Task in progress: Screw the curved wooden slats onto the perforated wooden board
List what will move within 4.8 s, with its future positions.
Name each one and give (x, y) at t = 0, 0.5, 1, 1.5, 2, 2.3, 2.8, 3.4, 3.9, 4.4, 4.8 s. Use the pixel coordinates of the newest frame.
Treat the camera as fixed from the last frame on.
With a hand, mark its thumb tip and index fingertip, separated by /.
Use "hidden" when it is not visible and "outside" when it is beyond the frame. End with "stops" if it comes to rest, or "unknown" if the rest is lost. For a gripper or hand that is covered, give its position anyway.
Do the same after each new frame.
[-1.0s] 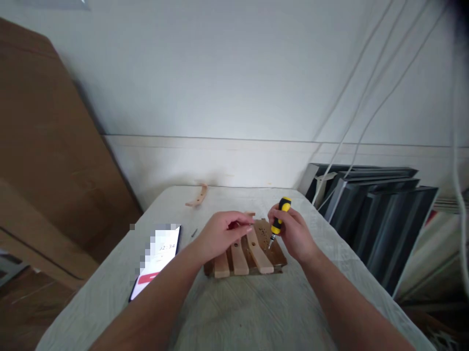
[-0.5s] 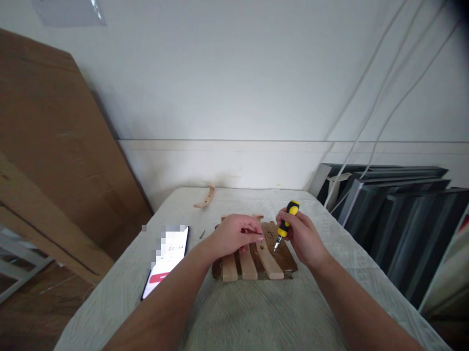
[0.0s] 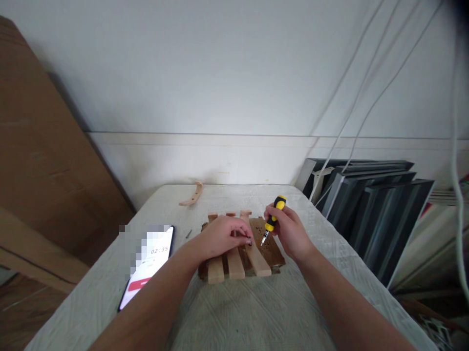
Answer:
yellow and black screwdriver: (273, 218) (276, 211) (278, 213) (268, 218) (267, 219) (263, 215) (259, 217) stops
right hand: (266, 206)/(268, 215) (271, 202)/(267, 210) (270, 207)/(269, 214) (257, 219)/(261, 223) (255, 221)/(259, 224) (256, 224)/(256, 223) (257, 221)/(256, 218) (252, 226)/(259, 219) (251, 226)/(259, 221) (250, 224)/(258, 218) (250, 224)/(258, 216)

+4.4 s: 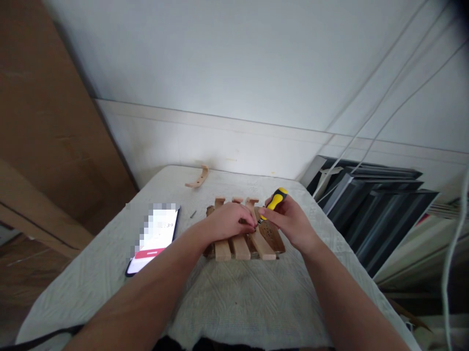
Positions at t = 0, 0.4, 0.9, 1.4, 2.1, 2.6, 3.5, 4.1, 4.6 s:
left hand: (255, 230)/(255, 234) (255, 230)/(255, 235) (255, 230)/(256, 235) (263, 193)/(257, 187) (273, 197)/(271, 203) (279, 195)/(269, 196) (274, 196)/(273, 194) (278, 194)/(271, 185) (282, 198)/(269, 193)
right hand: (259, 209)/(266, 205) (259, 209)/(266, 203) (265, 207)/(262, 200) (261, 208)/(262, 210) (261, 208)/(260, 207) (260, 211)/(263, 205) (258, 211)/(256, 211) (259, 213)/(262, 207) (258, 214)/(261, 208)

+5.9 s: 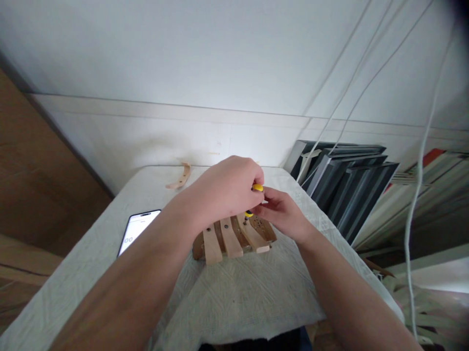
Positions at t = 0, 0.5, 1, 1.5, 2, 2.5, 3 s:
yellow and black screwdriver: (253, 202) (253, 203) (257, 202) (258, 203) (268, 193) (185, 169) (252, 178)
curved wooden slat: (182, 179) (182, 179) (182, 179) (182, 179) (182, 179) (168, 175) (199, 157)
left hand: (258, 194)/(261, 194) (260, 189)/(253, 191) (254, 195)/(252, 198) (256, 182)/(255, 195) unknown
right hand: (247, 210)/(248, 205) (245, 213)/(249, 204) (245, 210)/(248, 206) (243, 210)/(248, 207) (272, 184)/(262, 192) (169, 160)/(178, 185) (245, 163)/(241, 179)

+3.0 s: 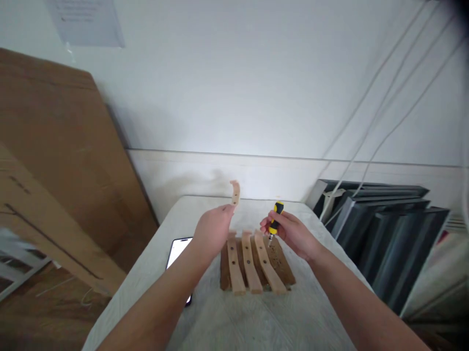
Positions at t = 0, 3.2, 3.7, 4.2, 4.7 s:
yellow and black screwdriver: (275, 222) (289, 243) (328, 278) (253, 314) (366, 262)
curved wooden slat: (234, 202) (284, 261) (283, 265) stops
left hand: (231, 217)/(236, 215) (276, 251)/(276, 256) (224, 229)/(228, 234) (210, 251)/(211, 254) (273, 245)/(278, 249)
right hand: (269, 211)/(266, 221) (282, 247)/(290, 252) (306, 275)/(292, 276) (233, 313)/(235, 322) (375, 250)/(333, 248)

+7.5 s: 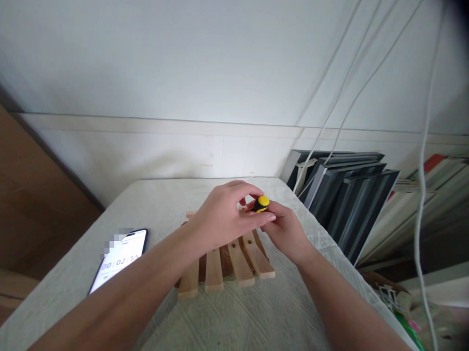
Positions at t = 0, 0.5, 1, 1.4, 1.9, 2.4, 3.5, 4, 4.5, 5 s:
small dark screw: (200, 239) (248, 226) stops
left hand: (266, 213)/(267, 201) (265, 201)/(261, 192) (259, 201)/(264, 190) (260, 199)/(266, 192) (261, 198)/(260, 190) (261, 199)/(265, 188) (260, 199)/(266, 194) (261, 199)/(265, 185) (262, 200)/(263, 193) (262, 200)/(262, 193)
right hand: (250, 215)/(249, 217) (250, 210)/(251, 209) (249, 213)/(250, 208) (249, 213)/(248, 207) (247, 213)/(250, 211) (247, 214)/(247, 206) (247, 214)/(246, 208) (247, 214)/(248, 209) stops

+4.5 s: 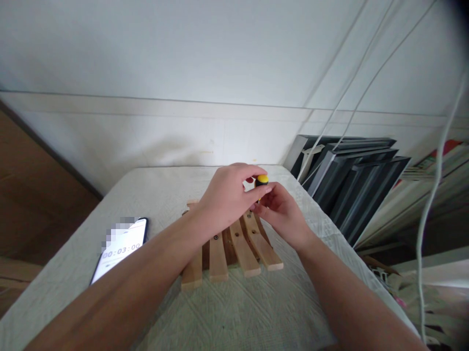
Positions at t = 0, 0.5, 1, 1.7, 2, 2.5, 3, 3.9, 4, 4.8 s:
left hand: (268, 188)/(269, 181) (269, 189)/(269, 181) (264, 188)/(267, 165) (266, 185)/(266, 181) (264, 186)/(267, 182) (264, 186)/(269, 176) (262, 187)/(267, 181) (263, 189)/(268, 175) (264, 190)/(263, 180) (267, 190)/(263, 181)

